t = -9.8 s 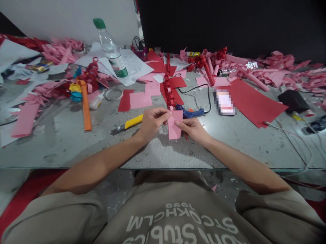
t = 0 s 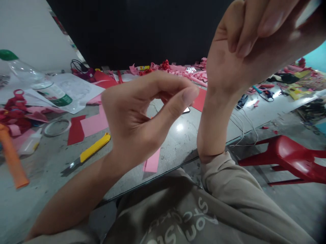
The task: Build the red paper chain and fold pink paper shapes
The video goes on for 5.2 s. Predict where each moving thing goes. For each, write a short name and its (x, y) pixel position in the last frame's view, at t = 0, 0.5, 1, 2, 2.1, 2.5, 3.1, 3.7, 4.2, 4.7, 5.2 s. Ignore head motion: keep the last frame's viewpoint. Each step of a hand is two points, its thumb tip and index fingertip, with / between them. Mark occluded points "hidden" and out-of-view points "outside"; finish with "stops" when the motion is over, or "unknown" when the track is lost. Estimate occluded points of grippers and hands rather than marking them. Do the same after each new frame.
folded pink paper: (153, 159) (153, 159) (154, 160) (134, 145) (135, 145) (132, 145) (129, 142) (129, 143) stops
black smartphone: (186, 110) (186, 110) (186, 110) (186, 110) (186, 110) (186, 110) (186, 110) (172, 104) stops
left hand: (207, 77)/(200, 91) outside (161, 186)/(167, 160) (134, 131)/(130, 140) (133, 132)/(130, 140) (128, 131)/(128, 139) (127, 130)/(123, 141) (128, 131)/(128, 139) (128, 131)/(127, 139) (130, 132)/(128, 141) (130, 132)/(130, 140)

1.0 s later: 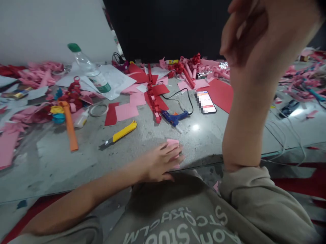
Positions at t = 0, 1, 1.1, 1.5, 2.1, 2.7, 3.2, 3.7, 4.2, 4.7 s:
folded pink paper: (174, 153) (156, 135) (157, 136) (155, 135) (152, 132) (152, 133) (152, 132) (152, 134) stops
left hand: (175, 180)/(184, 156) (157, 122)/(152, 130) (157, 123)/(152, 129) (153, 121)/(151, 128) (151, 120)/(146, 129) (153, 121)/(151, 129) (152, 121)/(150, 129) (154, 122)/(151, 130) (154, 123)/(153, 130) (155, 122)/(150, 130)
right hand: outside/(199, 49) (155, 131)/(166, 138) (155, 132)/(166, 138) (156, 129)/(162, 140) (196, 91)/(192, 98) (196, 102)/(208, 84) (198, 98)/(211, 83) (197, 102)/(206, 86) (198, 101)/(207, 85) (198, 99)/(208, 86)

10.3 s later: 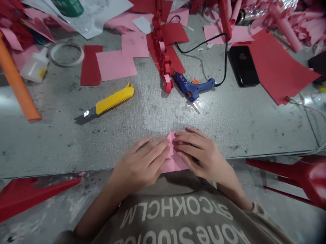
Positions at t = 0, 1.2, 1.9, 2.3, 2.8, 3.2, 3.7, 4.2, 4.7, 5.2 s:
left hand: (167, 158)/(172, 149) (166, 160)/(174, 149) (166, 159)/(170, 147) (165, 168)/(166, 156) (167, 160)/(169, 148) (167, 158)/(172, 147) (165, 158)/(172, 149) (159, 158)/(171, 150) (163, 157)/(174, 147) (167, 159)/(173, 148)
right hand: (183, 154)/(175, 153) (180, 151)/(165, 142) (183, 151)/(168, 142) (181, 150)/(167, 142) (183, 149)/(170, 142) (183, 142)/(181, 134) (185, 139)/(184, 124) (189, 140)/(180, 135) (182, 153)/(172, 151) (179, 157)/(172, 155)

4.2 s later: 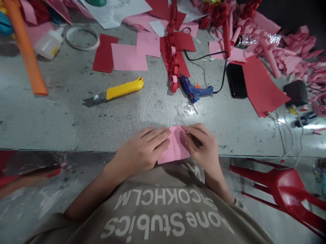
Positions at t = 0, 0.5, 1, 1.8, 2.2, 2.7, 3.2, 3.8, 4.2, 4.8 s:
left hand: (159, 146)/(170, 142) (162, 147)/(173, 140) (166, 149)/(172, 140) (167, 147)/(172, 137) (167, 148)/(172, 137) (167, 149)/(172, 138) (164, 147)/(173, 137) (164, 147)/(173, 136) (164, 146)/(174, 136) (170, 146)/(174, 136)
right hand: (187, 134)/(180, 128) (180, 145)/(172, 141) (176, 148)/(171, 145) (177, 148)/(174, 148) (177, 148)/(175, 148) (177, 148)/(174, 148) (185, 146)/(176, 145) (184, 147)/(174, 146) (185, 145)/(173, 140) (194, 153)/(182, 151)

